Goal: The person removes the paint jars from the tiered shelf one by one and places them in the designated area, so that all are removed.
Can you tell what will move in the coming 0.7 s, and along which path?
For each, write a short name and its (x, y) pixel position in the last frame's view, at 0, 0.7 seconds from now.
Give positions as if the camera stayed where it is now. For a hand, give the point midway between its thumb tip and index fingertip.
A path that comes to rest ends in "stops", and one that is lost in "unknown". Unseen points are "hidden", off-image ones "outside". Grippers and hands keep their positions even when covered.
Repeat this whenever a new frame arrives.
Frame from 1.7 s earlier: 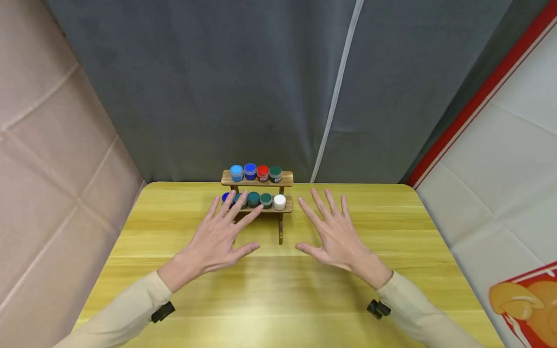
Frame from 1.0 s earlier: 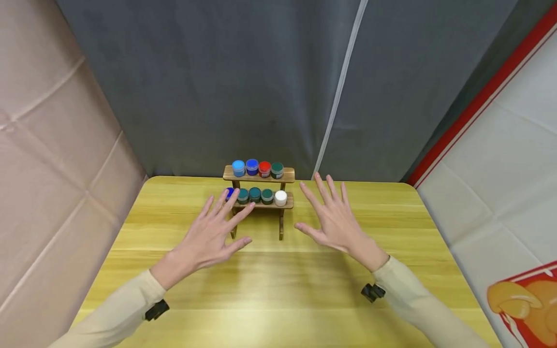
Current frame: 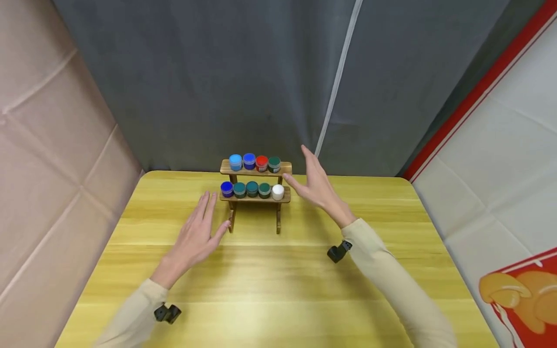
left hand: (220, 209) (227, 218)
right hand: (293, 158) (281, 157)

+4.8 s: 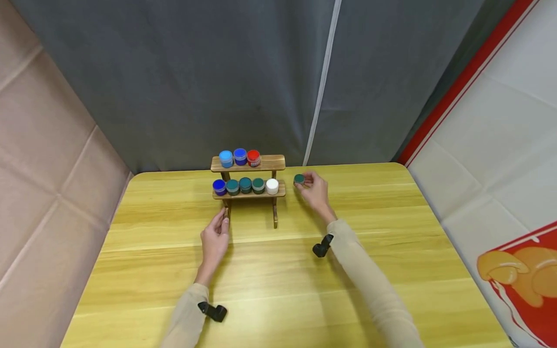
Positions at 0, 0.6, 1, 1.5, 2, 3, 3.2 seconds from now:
right hand: (299, 180) (302, 187) (303, 186) (301, 174) (303, 160) (284, 147) (278, 146)

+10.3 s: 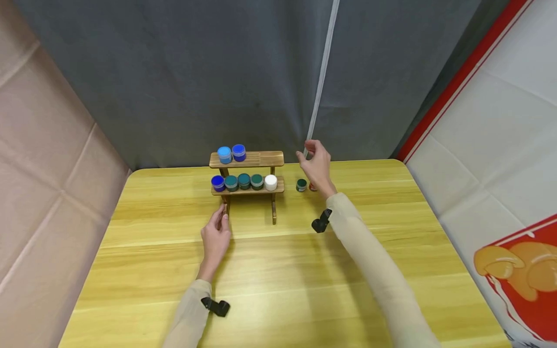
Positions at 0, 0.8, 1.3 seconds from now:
right hand: (301, 147) (282, 135) (261, 139)

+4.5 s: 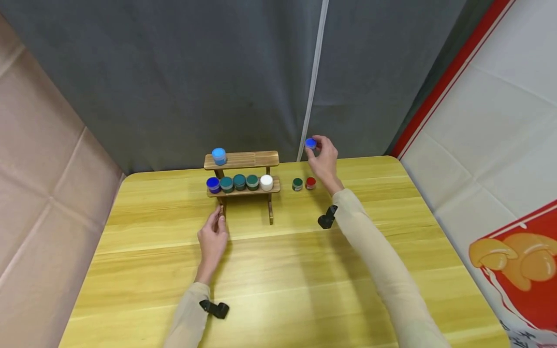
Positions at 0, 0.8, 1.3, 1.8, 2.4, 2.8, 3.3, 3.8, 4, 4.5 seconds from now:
dark blue paint jar: hidden (325, 157) (327, 167) (326, 175) (325, 182) (325, 182) (323, 185) (323, 185) (323, 185) hidden

